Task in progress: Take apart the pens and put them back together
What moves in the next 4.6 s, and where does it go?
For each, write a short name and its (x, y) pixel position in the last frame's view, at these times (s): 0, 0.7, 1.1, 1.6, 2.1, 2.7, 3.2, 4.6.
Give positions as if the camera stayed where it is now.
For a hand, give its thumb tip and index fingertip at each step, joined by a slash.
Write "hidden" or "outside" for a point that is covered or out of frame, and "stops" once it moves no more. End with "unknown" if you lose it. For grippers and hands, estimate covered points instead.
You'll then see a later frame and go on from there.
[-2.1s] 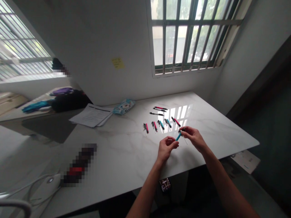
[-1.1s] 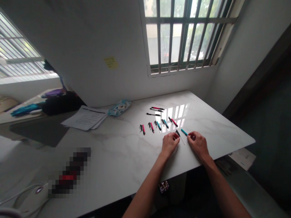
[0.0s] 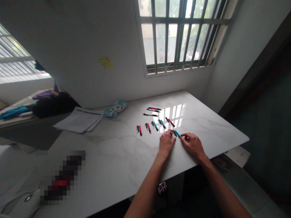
white and black pen: (151, 115) (151, 115) (151, 115) (145, 116) (146, 138) (153, 142) (148, 143) (149, 140)
left hand: (175, 138)/(174, 133) (161, 133)/(159, 131) (132, 133)/(132, 135) (131, 134)/(131, 132) (147, 138)/(149, 137) (154, 139)/(155, 145) (149, 138)/(152, 138) (151, 139)/(150, 136)
right hand: (181, 138)/(181, 137) (182, 136)/(182, 136) (163, 118)/(163, 119) (151, 114)/(153, 116) (147, 132)/(152, 137) (156, 138)/(155, 139) (167, 133)/(163, 131) (148, 136)/(147, 129)

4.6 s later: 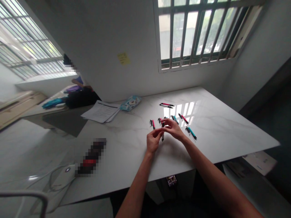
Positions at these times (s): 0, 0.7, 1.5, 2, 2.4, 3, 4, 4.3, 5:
white and black pen: (163, 133) (163, 132) (164, 133) (165, 135) (165, 136) (165, 136) (164, 135) (164, 131) (172, 133)
black pen grip: hidden hidden (163, 124) (175, 115) (181, 127) (181, 131) stops
thin pen refill: hidden hidden hidden hidden hidden hidden (169, 128) (174, 134) hidden
left hand: (164, 132)/(163, 129) (164, 132)/(163, 129) (165, 132)/(164, 130) (166, 133)/(164, 130) (166, 133)/(165, 131) (166, 133)/(165, 131) (168, 134)/(168, 134) (172, 131)/(170, 128) (176, 135)/(176, 134)
right hand: (162, 129)/(161, 122) (163, 128)/(161, 120) (164, 123)/(162, 114) (174, 117)/(174, 114) (180, 129)/(178, 126) (183, 135)/(177, 126) (173, 125)/(172, 126) (174, 131)/(173, 131) (185, 132)/(184, 131)

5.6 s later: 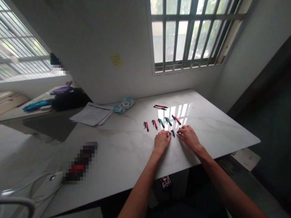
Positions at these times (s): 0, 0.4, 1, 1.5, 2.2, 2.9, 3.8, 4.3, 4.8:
white and black pen: hidden hidden (165, 133) (167, 132) (174, 134) (180, 137) (177, 138) stops
left hand: (170, 136)/(171, 135) (171, 135)/(172, 135) (166, 126)/(168, 124) (163, 128)/(163, 127) (172, 140)/(171, 136) (173, 139)/(175, 139) (173, 138)/(173, 131) (164, 132)/(164, 128) (145, 129)/(145, 131)
right hand: (179, 134)/(177, 134) (177, 135)/(175, 135) (166, 140)/(169, 137) (170, 135)/(172, 134) (179, 130)/(179, 128) (183, 139)/(184, 139) (181, 139)/(180, 139) (182, 134)/(181, 135) (166, 110)/(166, 108)

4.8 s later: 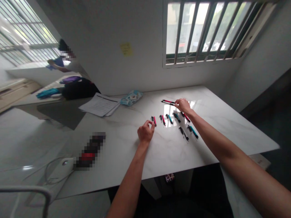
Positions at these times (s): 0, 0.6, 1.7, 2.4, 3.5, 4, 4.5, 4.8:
white and black pen: (168, 103) (155, 110) (166, 126) (166, 133) (161, 130) (164, 136) (166, 134) (166, 133)
left hand: (152, 123)/(152, 125) (149, 119)/(144, 113) (168, 128)/(167, 123) (169, 134)/(168, 134) (162, 129)/(165, 131) (168, 133)/(168, 136) stops
right hand: (175, 105)/(175, 104) (163, 114)/(163, 114) (172, 126)/(172, 130) (169, 129)/(167, 126) (173, 129)/(170, 127) (162, 130)/(167, 136) (163, 127)/(173, 132) (166, 128)/(169, 129)

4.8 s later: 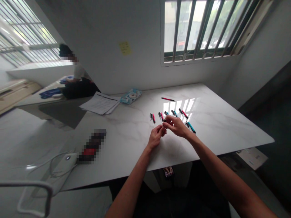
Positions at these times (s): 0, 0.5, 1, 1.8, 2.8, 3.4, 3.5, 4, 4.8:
white and black pen: (163, 128) (162, 128) (162, 129) (163, 130) (162, 131) (162, 131) (162, 131) (163, 132) (156, 130)
black pen grip: hidden hidden hidden (165, 122) (174, 116) (173, 126) (173, 126) hidden hidden
left hand: (166, 127)/(166, 132) (165, 128)/(163, 126) stops
right hand: (163, 124)/(166, 125) (163, 124)/(162, 117) (163, 126)/(160, 118) (165, 124)/(162, 116) (174, 119)/(172, 114) (173, 129)/(170, 125) (172, 128)/(170, 123) (163, 127)/(164, 126) (164, 131)/(162, 131)

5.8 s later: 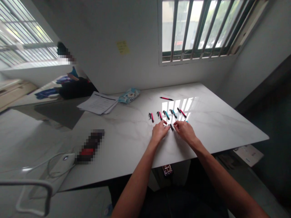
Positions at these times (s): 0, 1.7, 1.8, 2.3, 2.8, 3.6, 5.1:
white and black pen: (164, 125) (166, 128) (166, 129) (168, 127) (173, 124) (177, 131) (174, 131)
left hand: (169, 127)/(167, 125) (166, 122)/(170, 121) (167, 122)/(170, 121) (165, 126)/(164, 125) (168, 134)/(168, 131) (171, 132)/(172, 132) (147, 119)/(147, 120)
right hand: (175, 125)/(174, 126) (167, 132)/(170, 129) (165, 133)/(170, 130) (173, 128)/(174, 125) (177, 124)/(178, 121) (179, 134)/(178, 132) (176, 104)/(175, 102)

